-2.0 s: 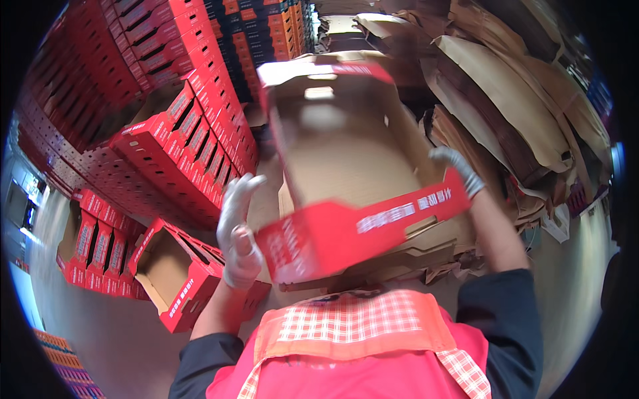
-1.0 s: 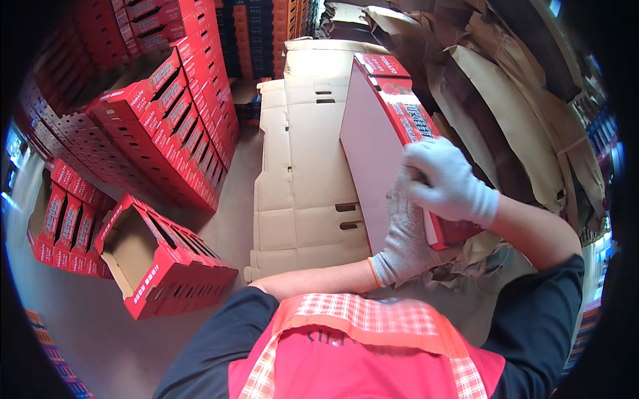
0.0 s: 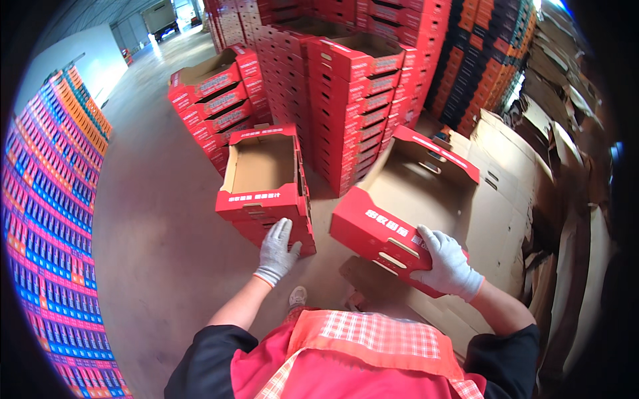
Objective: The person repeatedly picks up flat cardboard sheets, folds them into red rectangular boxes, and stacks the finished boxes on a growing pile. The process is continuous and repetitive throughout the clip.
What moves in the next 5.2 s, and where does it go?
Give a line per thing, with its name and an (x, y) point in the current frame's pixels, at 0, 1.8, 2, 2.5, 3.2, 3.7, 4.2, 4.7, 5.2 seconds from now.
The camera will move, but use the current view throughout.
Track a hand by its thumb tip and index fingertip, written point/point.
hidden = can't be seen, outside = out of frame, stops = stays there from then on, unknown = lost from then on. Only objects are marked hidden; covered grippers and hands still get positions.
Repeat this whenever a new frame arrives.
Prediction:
red cardboard tomato box: (409, 209) (268, 154) stops
red cardboard tomato box: (489, 229) (479, 240) (492, 243) (491, 232) (488, 253) (482, 239) (542, 231) (497, 212) (490, 204)
left hand: (297, 245)/(288, 221) (405, 193)/(401, 200) (406, 204)/(410, 211) (409, 205)/(417, 194) (400, 301)/(394, 294) (421, 233)/(416, 214) (439, 293)/(443, 300) (508, 280)/(516, 211) (506, 269)/(508, 214)
right hand: (414, 276)/(421, 228) (489, 289)/(504, 288) (502, 296)/(496, 293) (487, 286)/(492, 270) (445, 356)/(445, 336) (483, 294)/(495, 284) (535, 275)/(550, 225) (528, 201)/(535, 197) (542, 221)/(543, 228)

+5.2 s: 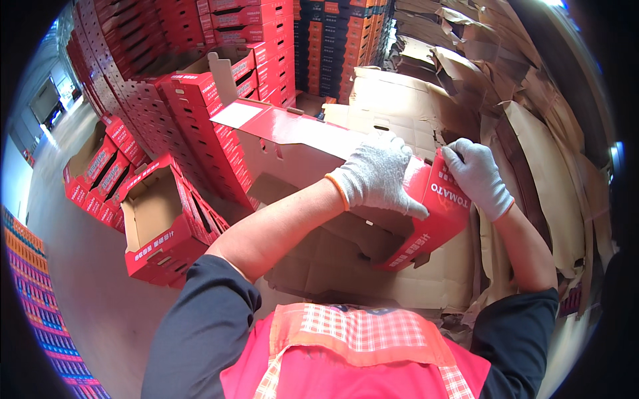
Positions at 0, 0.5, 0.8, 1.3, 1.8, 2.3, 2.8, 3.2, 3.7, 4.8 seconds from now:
red cardboard tomato box: (334, 180) (325, 181) (342, 187) (380, 181) (436, 167) (430, 165) (388, 175) (368, 209) (394, 207) (424, 189)
left hand: (421, 216)/(398, 161) (419, 205)/(404, 153) (371, 178)/(375, 139) (380, 281)/(412, 225) (472, 278)/(490, 223) (462, 289)/(459, 239) (418, 287)/(412, 238) (287, 213)/(303, 185) (354, 216)/(346, 207) (354, 243)/(364, 242)
right hand: (442, 149)/(448, 154) (400, 147)/(405, 149) (392, 178)/(389, 137) (423, 239)/(421, 244) (482, 219)/(484, 204) (417, 225)/(416, 206) (370, 156)/(369, 145) (426, 227)/(423, 215) (429, 237)/(441, 229) (473, 199)/(467, 172)

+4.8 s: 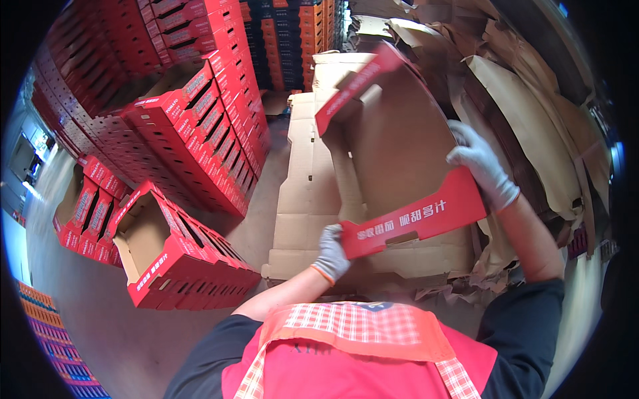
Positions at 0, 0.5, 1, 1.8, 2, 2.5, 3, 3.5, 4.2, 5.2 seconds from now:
red cardboard tomato box: (399, 160) (314, 190) (322, 182) (355, 153) (355, 177) (418, 146) (425, 148) (356, 166) (158, 227) (129, 230)
left hand: (342, 227)/(352, 224) (408, 234)/(385, 165) (409, 209)/(382, 155) (320, 284)/(324, 202) (328, 279)/(329, 208) (460, 240)/(476, 183) (459, 243)/(442, 181) (351, 240)/(323, 190) (183, 278)/(165, 265) (252, 273)/(245, 269)
right hand: (450, 159)/(439, 134) (388, 122)/(398, 107) (409, 138)/(422, 142) (409, 131)/(407, 106) (409, 183)/(407, 188) (482, 159)/(478, 139) (423, 177)/(427, 171) (374, 170)/(367, 157) (217, 267)/(177, 233) (298, 236)/(296, 210)

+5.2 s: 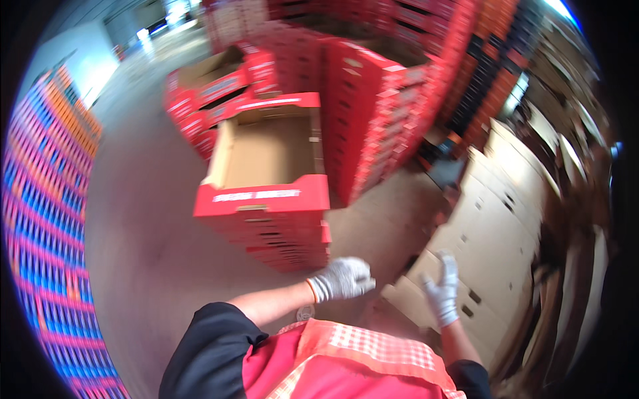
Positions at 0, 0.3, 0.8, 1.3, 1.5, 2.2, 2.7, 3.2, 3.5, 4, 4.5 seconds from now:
red cardboard tomato box: (479, 249) (480, 262) (497, 278) (492, 277) (500, 282) (509, 304) (502, 283) (523, 268) (510, 266) (510, 255) (516, 258)
left hand: (371, 284)/(365, 275) (441, 225)/(417, 211) (437, 235)/(434, 236) (431, 224)/(437, 212) (394, 251)/(416, 254) (413, 330)/(404, 323) (447, 264)/(442, 248) (449, 334)/(447, 333) (506, 331)/(534, 271) (526, 313)/(534, 267) (551, 286)/(560, 228)
right hand: (426, 279)/(442, 258) (502, 304)/(513, 309) (506, 318)/(501, 313) (495, 302)/(501, 289) (492, 343)/(498, 326) (460, 379)/(454, 374) (511, 316)/(512, 304) (543, 278)/(552, 252) (547, 255)/(556, 245) (557, 273)/(556, 279) (530, 266)/(537, 252)

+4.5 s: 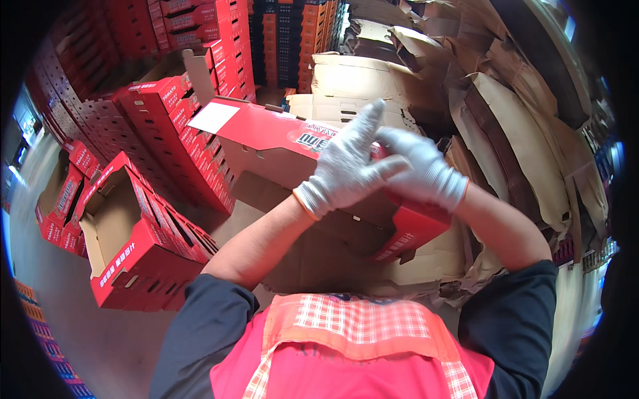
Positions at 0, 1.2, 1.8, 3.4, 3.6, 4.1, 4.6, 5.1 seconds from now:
red cardboard tomato box: (319, 175) (413, 153) (397, 153) (366, 204) (367, 196) (370, 171) (328, 178) (330, 172)
left hand: (407, 168)/(377, 102) (449, 250)/(426, 171) (424, 253)/(378, 185) (290, 245)/(311, 220) (310, 213)/(303, 198) (372, 258)/(377, 256) (413, 208)/(384, 137) (404, 191)/(382, 147)
right hand: (368, 165)/(374, 144) (427, 204)/(436, 183) (383, 90)/(390, 81) (417, 262)/(418, 231) (415, 223)/(414, 207) (419, 187)/(411, 154) (413, 126)/(428, 117) (422, 133)/(422, 125)

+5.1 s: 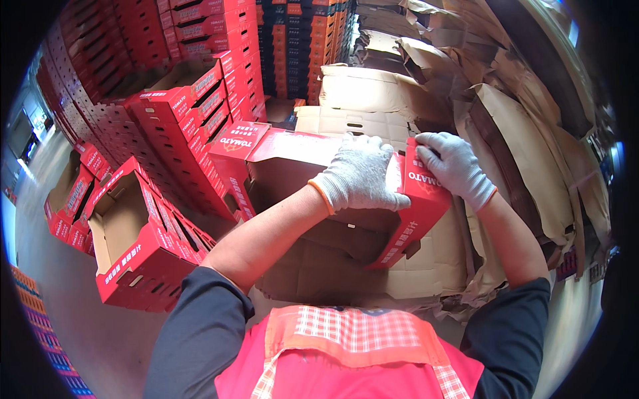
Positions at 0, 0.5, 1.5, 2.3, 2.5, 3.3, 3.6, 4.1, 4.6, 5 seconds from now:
red cardboard tomato box: (125, 224) (125, 224) (125, 224) (125, 224) (125, 224) (125, 224) (125, 224) (125, 224) (154, 268) (146, 270)
red cardboard tomato box: (329, 185) (316, 191) (406, 177) (406, 168) (400, 164) (278, 198) (111, 224) (94, 232) (90, 231) (98, 212)
short stack of red boxes: (158, 251) (158, 251) (158, 251) (158, 251) (158, 251) (158, 251) (158, 251) (158, 251) (132, 285) (139, 282)
left hand: (400, 205)/(381, 161) (399, 221)/(383, 170) (419, 259)/(431, 204) (442, 256)/(416, 192) (424, 258)/(408, 201) (164, 287)/(127, 273) (165, 283)/(148, 265) (156, 282)/(146, 272) (107, 255)/(96, 244) (96, 252)/(88, 241)
right hand: (421, 147)/(422, 139) (387, 148)/(396, 153) (429, 195)/(425, 196) (406, 190)/(408, 181) (352, 194)/(345, 175) (321, 243)/(299, 199) (167, 260)/(131, 213) (125, 261)/(105, 234) (234, 179)/(246, 160) (317, 213)/(330, 195)

